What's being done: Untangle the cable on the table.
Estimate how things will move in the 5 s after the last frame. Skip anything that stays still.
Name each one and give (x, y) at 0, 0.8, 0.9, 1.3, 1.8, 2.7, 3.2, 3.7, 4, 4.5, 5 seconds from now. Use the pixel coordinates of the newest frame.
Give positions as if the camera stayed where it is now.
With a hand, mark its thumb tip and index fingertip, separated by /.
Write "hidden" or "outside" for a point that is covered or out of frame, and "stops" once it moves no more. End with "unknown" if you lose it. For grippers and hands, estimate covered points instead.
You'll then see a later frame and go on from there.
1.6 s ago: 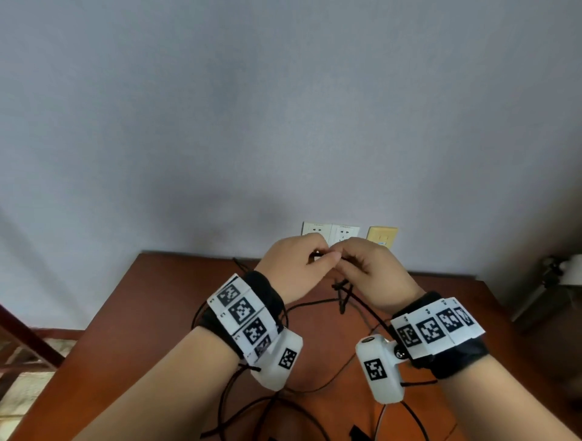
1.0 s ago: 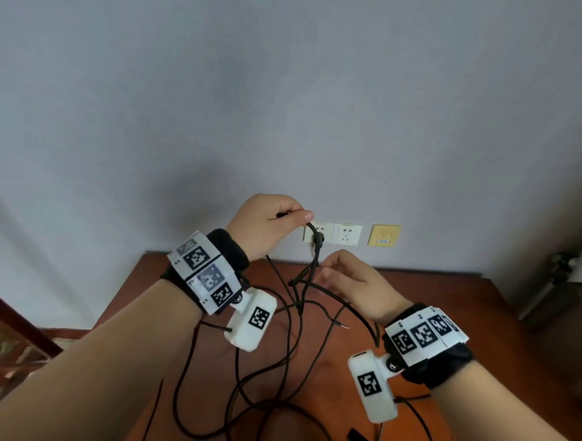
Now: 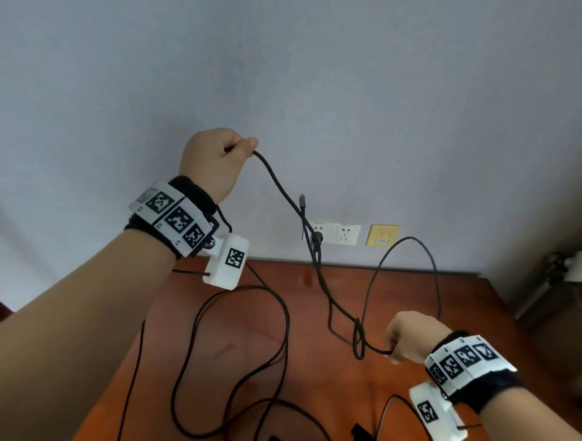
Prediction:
black cable: (327, 291) (336, 256) (339, 260) (355, 291) (330, 271) (309, 240) (334, 242) (324, 249) (319, 256) (334, 274) (333, 255)
left hand: (252, 134)/(249, 152) (315, 154)/(313, 173) (308, 152)/(307, 172) (261, 130)/(259, 152) (313, 171)/(312, 189) (257, 210)/(253, 204) (342, 237)/(331, 243) (300, 239)/(285, 243) (304, 249)/(316, 243) (318, 245)/(317, 257) (297, 237)/(300, 250)
right hand: (387, 359)/(393, 356) (345, 281)/(333, 254) (354, 278)/(338, 265) (410, 316)/(407, 315) (325, 238)/(317, 226) (343, 252)/(344, 267) (333, 243)/(331, 258) (345, 255)/(347, 265) (326, 257)/(321, 264) (350, 268)/(347, 272) (342, 269)/(338, 280)

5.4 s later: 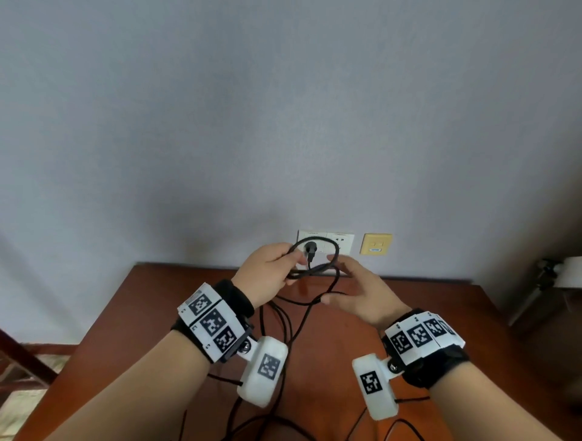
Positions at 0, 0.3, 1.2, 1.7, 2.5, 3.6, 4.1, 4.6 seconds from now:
black cable: (320, 268) (306, 235) (326, 268) (328, 270) (326, 284) (321, 300) (302, 276) (320, 290)
left hand: (302, 252)/(310, 268) (253, 204)/(268, 213) (319, 269)/(321, 259) (298, 244)/(311, 252) (319, 266)/(319, 279) (315, 264)/(307, 275) (246, 201)/(260, 212) (242, 237)/(253, 196)
right hand: (322, 294)/(322, 260) (358, 302)/(350, 301) (333, 255)/(338, 265) (336, 263)/(334, 272) (329, 262)/(323, 269) (331, 266)/(324, 279) (346, 279)/(338, 286) (341, 277)/(333, 282)

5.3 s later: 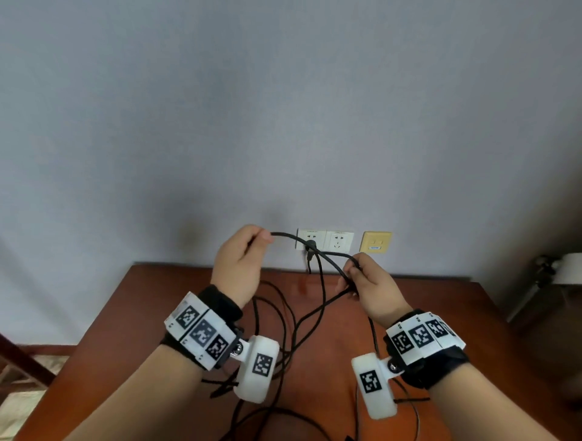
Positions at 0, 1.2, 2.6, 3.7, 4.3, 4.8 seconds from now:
black cable: (321, 264) (323, 266) (326, 294) (326, 245) (313, 247) (314, 257)
left hand: (268, 230)/(275, 243) (308, 261)/(302, 278) (287, 353)/(272, 338) (327, 240)/(319, 249) (307, 247)/(306, 256) (299, 242)/(267, 267)
right hand: (352, 267)/(344, 274) (339, 265)/(328, 269) (369, 233)/(363, 212) (317, 244)/(330, 257) (318, 243)/(321, 254) (324, 257)/(337, 274)

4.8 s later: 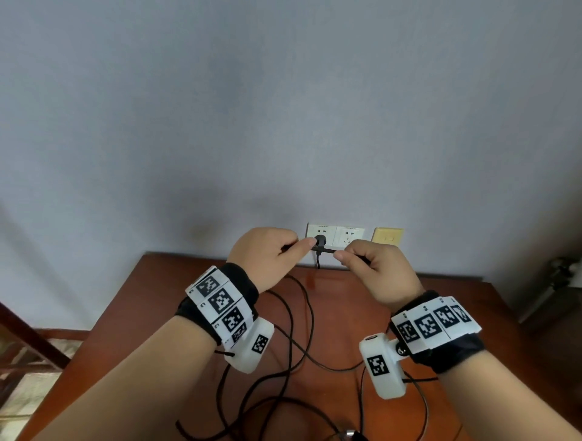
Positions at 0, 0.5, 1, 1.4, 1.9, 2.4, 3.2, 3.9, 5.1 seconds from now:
black cable: (327, 251) (318, 248) (330, 261) (314, 255) (318, 249) (316, 255) (327, 267) (309, 253) (303, 245)
left hand: (313, 236)/(280, 259) (292, 230)/(299, 234) (334, 257)/(298, 273) (282, 252)/(246, 265) (314, 240)/(312, 255) (271, 253)/(243, 272) (326, 263)/(308, 274) (265, 251)/(240, 267) (270, 236)/(263, 253)
right hand: (337, 252)/(350, 269) (338, 248)/(342, 264) (330, 255)/(333, 270) (348, 259)/(340, 259) (320, 246)/(311, 250) (360, 252)/(353, 252) (320, 266)/(327, 277) (355, 251)/(366, 271) (340, 250)/(333, 258)

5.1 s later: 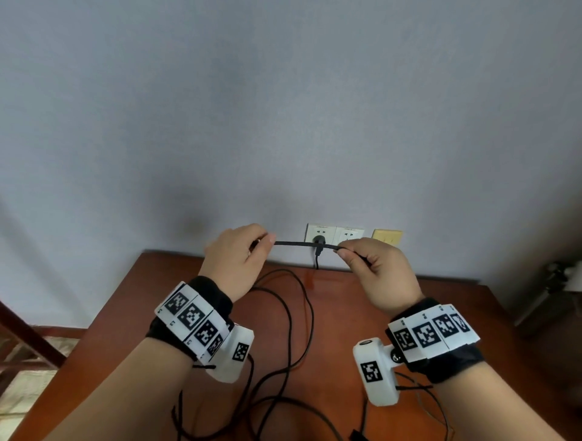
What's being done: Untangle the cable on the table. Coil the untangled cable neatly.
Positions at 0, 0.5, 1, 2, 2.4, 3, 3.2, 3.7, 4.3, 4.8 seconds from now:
black cable: (306, 244) (315, 261) (309, 257) (313, 257) (310, 253) (324, 269) (319, 265) (309, 258) (320, 268) (321, 212)
left hand: (273, 235)/(266, 252) (313, 255)/(299, 261) (268, 251)/(252, 264) (289, 249)/(266, 270) (264, 241)/(253, 262) (318, 265)/(297, 281) (295, 254)/(271, 274) (266, 252)/(278, 251) (315, 264)/(306, 278) (269, 250)/(268, 263)
right hand: (342, 250)/(335, 257) (319, 257)/(321, 271) (351, 262)/(349, 271) (342, 262)/(334, 261) (360, 262)/(356, 272) (330, 268)/(339, 286) (344, 267)/(348, 282) (345, 260)/(345, 274) (323, 268)/(323, 281) (376, 244)/(365, 247)

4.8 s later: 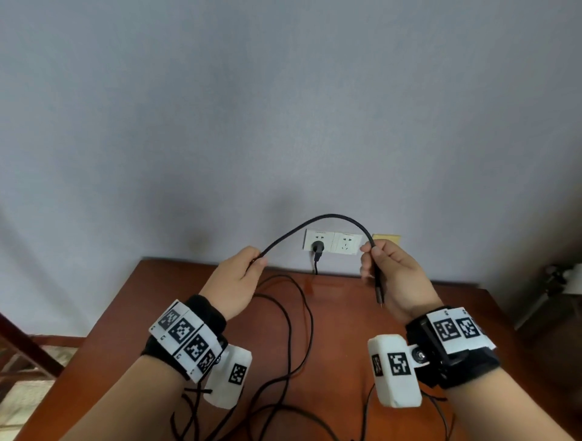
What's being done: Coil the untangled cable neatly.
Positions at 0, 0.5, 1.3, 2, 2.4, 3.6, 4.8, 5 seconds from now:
black cable: (318, 218) (306, 225) (329, 242) (289, 240) (262, 245) (293, 238) (289, 247) (288, 247)
left hand: (267, 257)/(265, 270) (318, 274)/(314, 273) (287, 243)/(294, 250) (308, 226)/(314, 220) (250, 195)/(270, 204) (302, 226)/(307, 245) (312, 236)/(325, 230) (305, 231)/(319, 221)
right hand: (373, 250)/(362, 253) (328, 254)/(324, 252) (324, 254)/(313, 265) (307, 267)/(300, 290) (300, 291)/(310, 311) (329, 255)/(322, 264) (304, 280)/(286, 248) (297, 284)/(294, 231)

